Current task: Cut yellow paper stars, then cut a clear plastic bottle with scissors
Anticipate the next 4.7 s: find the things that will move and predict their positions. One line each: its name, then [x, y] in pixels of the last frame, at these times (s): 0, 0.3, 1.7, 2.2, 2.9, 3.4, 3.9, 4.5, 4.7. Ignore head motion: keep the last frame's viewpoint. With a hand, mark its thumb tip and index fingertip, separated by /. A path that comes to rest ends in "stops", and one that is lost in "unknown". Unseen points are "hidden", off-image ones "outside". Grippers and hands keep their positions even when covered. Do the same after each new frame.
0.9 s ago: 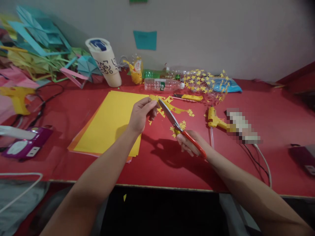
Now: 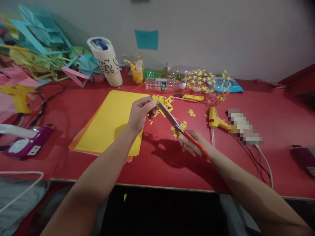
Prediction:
yellow paper strip with star cutouts: [159, 108] [160, 108] [169, 104] [175, 106] [173, 105] [170, 111] [161, 110] [158, 105] [158, 108]

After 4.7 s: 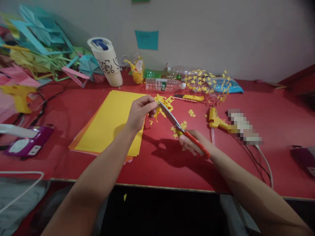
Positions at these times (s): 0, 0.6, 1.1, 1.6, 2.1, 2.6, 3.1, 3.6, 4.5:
red-handled scissors: [182, 130] [182, 131] [182, 131] [182, 131] [181, 131] [181, 130] [181, 130] [181, 130] [199, 115]
yellow paper strip with star cutouts: [158, 108] [158, 109] [158, 108] [158, 108] [160, 112] [162, 110] [162, 112] [161, 112] [164, 136]
left hand: [157, 104]/[155, 107] [157, 104]/[155, 107] [157, 104]/[154, 107] [156, 105]/[154, 107] [159, 105]/[155, 108] [160, 106]/[156, 111] [160, 105]/[157, 110] [160, 104]/[158, 109] [171, 113]/[172, 124]
right hand: [173, 137]/[183, 144] [173, 137]/[183, 145] [172, 136]/[184, 144] [171, 137]/[184, 143] [172, 138]/[183, 145] [172, 135]/[182, 144] [171, 136]/[184, 144] [170, 136]/[184, 144] [190, 114]/[192, 127]

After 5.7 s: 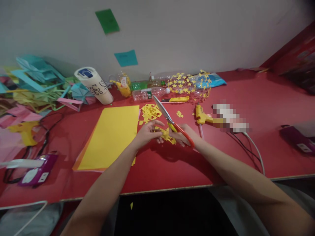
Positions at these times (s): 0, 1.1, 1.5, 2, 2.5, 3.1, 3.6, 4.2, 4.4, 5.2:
red-handled scissors: [173, 123] [169, 130] [170, 130] [169, 132] stops
yellow paper strip with star cutouts: [165, 134] [144, 108] [144, 111] stops
left hand: [165, 134]/[163, 128] [143, 114]/[139, 114] [146, 116]/[142, 117] [145, 118]/[141, 118] [146, 118]/[141, 119] [145, 119]/[141, 120] [145, 119]/[141, 120] [145, 117]/[142, 122] [144, 117]/[143, 123] [147, 117]/[143, 125]
right hand: [164, 134]/[172, 136] [161, 138]/[177, 139] [162, 139]/[177, 140] [161, 141]/[176, 142] [160, 140]/[174, 142] [161, 141]/[175, 143] [160, 140]/[175, 142] [161, 140]/[174, 142] [161, 140]/[172, 145] [159, 139]/[172, 146]

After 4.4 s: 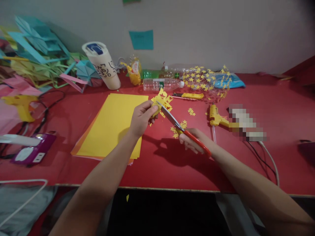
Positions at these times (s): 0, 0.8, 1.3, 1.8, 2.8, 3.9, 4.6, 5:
yellow paper strip with star cutouts: [158, 101] [159, 101] [159, 100] [165, 95] [147, 99] [148, 100] [148, 99] [147, 102]
left hand: [158, 107]/[154, 114] [161, 108]/[155, 116] [160, 107]/[154, 116] [155, 105]/[157, 110] [153, 102]/[152, 111] [154, 105]/[154, 111] stops
right hand: [173, 136]/[183, 143] [172, 135]/[183, 145] [172, 135]/[185, 144] [177, 129]/[186, 141] [170, 140]/[184, 143] stops

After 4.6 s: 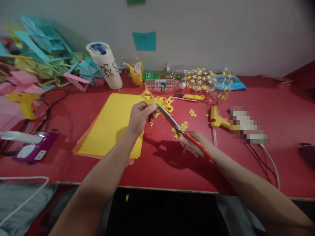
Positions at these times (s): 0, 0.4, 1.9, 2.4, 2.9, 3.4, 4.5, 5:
yellow paper strip with star cutouts: [150, 99] [150, 102] [160, 106] [154, 99] [156, 96] [157, 98] stops
left hand: [156, 107]/[156, 112] [156, 107]/[156, 114] [160, 109]/[159, 117] [154, 105]/[152, 111] [156, 105]/[153, 109] [157, 107]/[154, 111] [157, 106]/[154, 113] [160, 108]/[159, 115]

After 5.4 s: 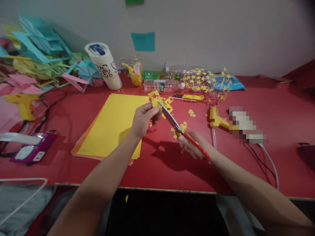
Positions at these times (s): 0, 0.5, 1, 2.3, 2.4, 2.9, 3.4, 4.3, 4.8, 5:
left hand: [159, 109]/[157, 115] [157, 107]/[154, 114] [158, 106]/[157, 112] [155, 108]/[154, 113] [155, 108]/[153, 113] [154, 108]/[151, 114] [154, 109]/[150, 114] [155, 108]/[154, 115] [159, 111]/[159, 118] [158, 111]/[158, 118]

